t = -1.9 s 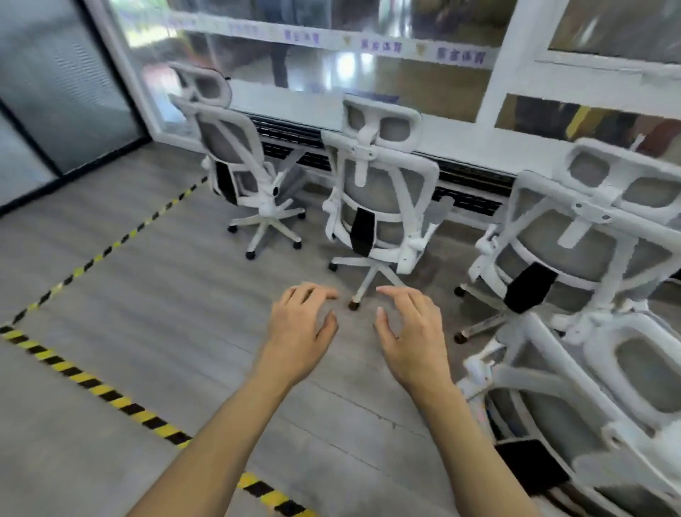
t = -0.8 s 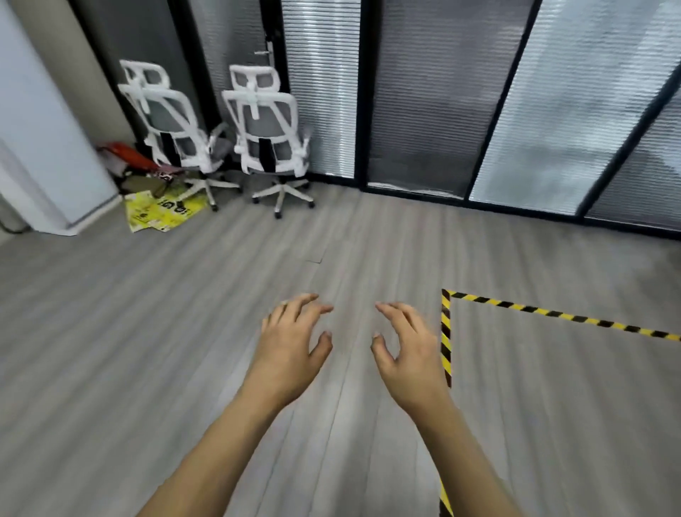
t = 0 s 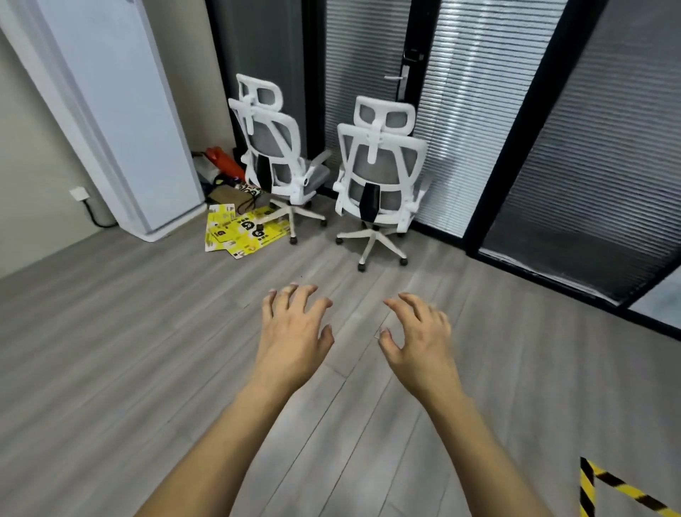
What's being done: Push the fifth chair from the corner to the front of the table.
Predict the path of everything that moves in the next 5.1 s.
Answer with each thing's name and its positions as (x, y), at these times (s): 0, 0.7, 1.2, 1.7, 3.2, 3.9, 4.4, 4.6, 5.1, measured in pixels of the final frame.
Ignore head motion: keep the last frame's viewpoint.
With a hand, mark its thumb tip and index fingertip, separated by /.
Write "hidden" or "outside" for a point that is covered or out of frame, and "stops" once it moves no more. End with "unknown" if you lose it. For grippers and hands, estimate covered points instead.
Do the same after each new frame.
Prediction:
white office chair with grey mesh: (379, 179) (379, 179) (379, 179) (379, 176) (366, 290) outside hidden hidden hidden
left hand: (326, 327)/(326, 305) (324, 166)/(324, 157) (343, 128)/(348, 118) (359, 128)/(359, 125) (365, 227)/(378, 232) outside unknown
right hand: (385, 328)/(390, 300) (361, 171)/(364, 160) (376, 133)/(383, 124) (389, 133)/(397, 134) (337, 253)/(341, 274) outside unknown

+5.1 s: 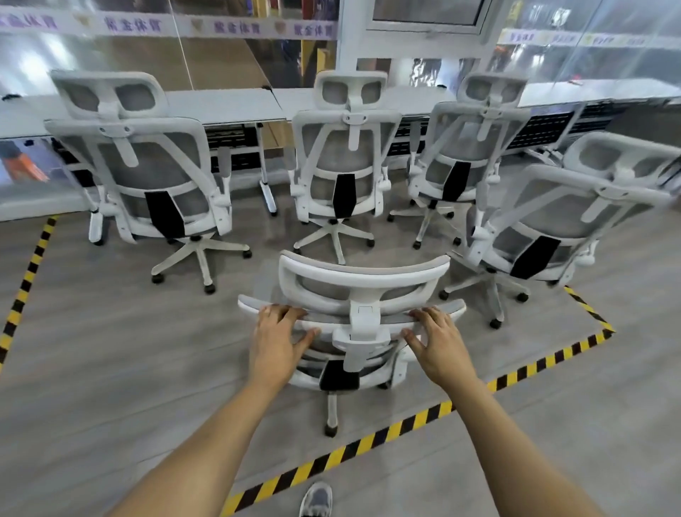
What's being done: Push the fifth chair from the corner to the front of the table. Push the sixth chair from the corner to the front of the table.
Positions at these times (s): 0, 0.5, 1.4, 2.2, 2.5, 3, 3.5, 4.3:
white office chair with grey mesh: (349, 336) (356, 304) (337, 335) stops
left hand: (315, 326)/(305, 313) (321, 312)/(317, 287) unknown
right hand: (405, 325)/(413, 310) (417, 298)/(417, 274) outside unknown

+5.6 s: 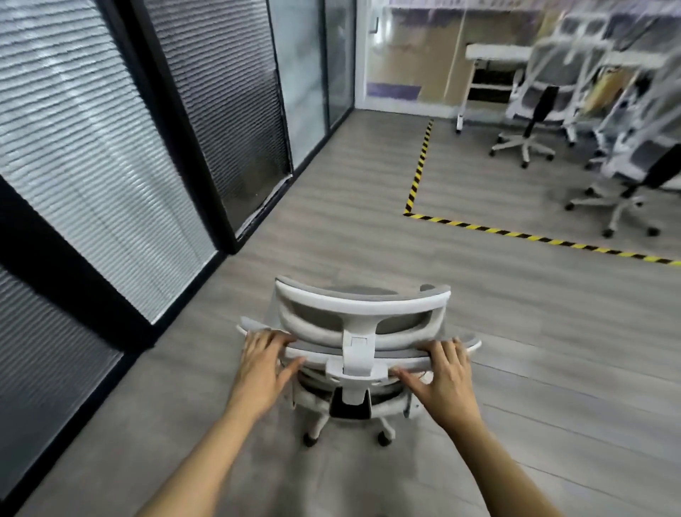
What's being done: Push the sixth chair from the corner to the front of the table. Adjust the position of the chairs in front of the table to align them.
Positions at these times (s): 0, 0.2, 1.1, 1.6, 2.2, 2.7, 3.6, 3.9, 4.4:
white office chair with grey mesh: (355, 362) (399, 332) (540, 230) (556, 188) (553, 158) (551, 155) (571, 163) stops
left hand: (310, 351)/(301, 338) (385, 293)/(375, 285) (557, 157)/(552, 152) (589, 112)/(580, 112) (580, 88)/(574, 86) (577, 87)/(575, 78) (518, 61)/(518, 57) (505, 57)/(506, 53) (501, 44)/(502, 41)
right hand: (403, 364)/(426, 350) (465, 314)/(486, 307) (617, 169)/(631, 172) (633, 124)/(644, 122) (626, 90)/(628, 92) (626, 85)/(628, 83) (539, 66)/(542, 60) (523, 62)/(527, 56) (517, 50)/(521, 44)

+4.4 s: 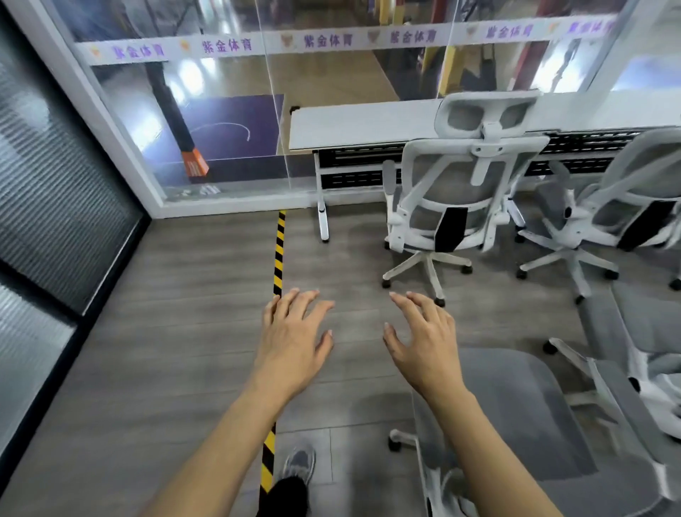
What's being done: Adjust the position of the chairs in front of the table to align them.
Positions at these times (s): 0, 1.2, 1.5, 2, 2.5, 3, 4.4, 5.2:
white office chair with grey mesh: (458, 197) (458, 197) (460, 188) (462, 192) (448, 184) (430, 173) (557, 110) (557, 110)
left hand: (326, 324)/(327, 300) (427, 138)/(430, 131) (446, 129)/(447, 123) (459, 134)/(444, 137) (443, 138)/(429, 140) (419, 132)/(404, 138) (545, 116)/(542, 116) (663, 111)/(662, 107)
right hand: (388, 321)/(394, 291) (474, 151)/(482, 138) (497, 139)/(505, 127) (514, 137)/(519, 135) (492, 138)/(498, 133) (469, 134)/(473, 130) (589, 128)/(594, 119) outside

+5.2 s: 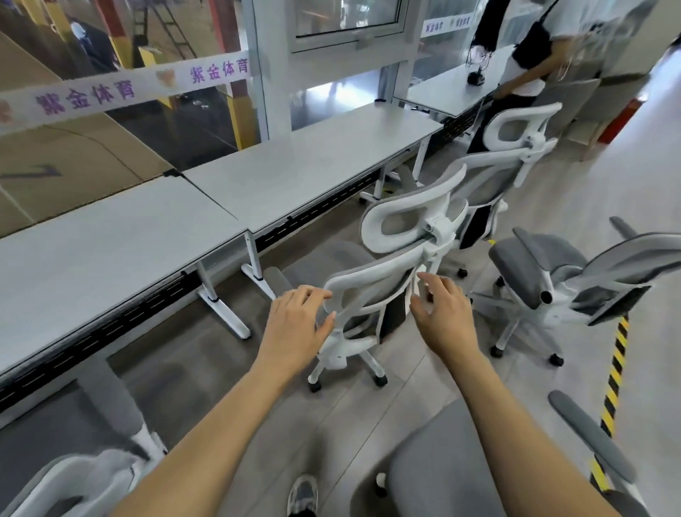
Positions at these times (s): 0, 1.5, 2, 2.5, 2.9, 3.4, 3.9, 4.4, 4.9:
white office chair with grey mesh: (367, 288) (330, 297) (322, 304) (314, 301) (303, 295) stops
left hand: (335, 311)/(331, 294) (304, 309)/(296, 304) (304, 310)/(295, 302) (313, 319)/(310, 304) (372, 307)/(371, 292) (441, 255)/(439, 243) (455, 230)/(453, 220) (485, 181)/(482, 175) (502, 150)/(497, 145)
right hand: (416, 295)/(422, 275) (376, 264)/(389, 250) (375, 263)/(387, 250) (387, 276)/(395, 256) (427, 300)/(435, 281) (466, 263)/(476, 246) (482, 227)/(490, 216) (501, 183)/(504, 174) (535, 155)/(536, 144)

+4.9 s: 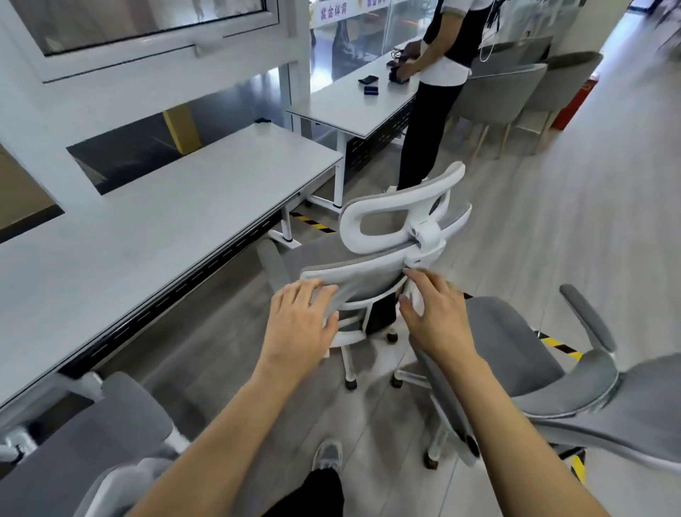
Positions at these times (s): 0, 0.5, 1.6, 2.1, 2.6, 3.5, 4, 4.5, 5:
white office chair with grey mesh: (96, 458) (96, 458) (96, 458) (96, 458) (96, 458) outside outside stops
white office chair with grey mesh: (367, 277) (372, 276) (363, 263) (372, 248) (390, 232) (358, 258) (346, 257) (329, 271) (322, 275)
left hand: (331, 314)/(329, 293) (374, 274)/(362, 259) (363, 275)/(348, 269) (361, 262)/(347, 256) (293, 335)/(269, 325) (159, 508)/(107, 502) (255, 328)/(246, 304) (234, 313)/(233, 285) (229, 318)/(233, 297)
right hand: (406, 299)/(409, 274) (457, 244)/(455, 227) (414, 223)/(408, 209) (411, 212)/(405, 199) (386, 228)/(377, 215) (333, 279)/(320, 272) (330, 279)/(324, 273) (289, 338)/(269, 319) (270, 333)/(260, 317)

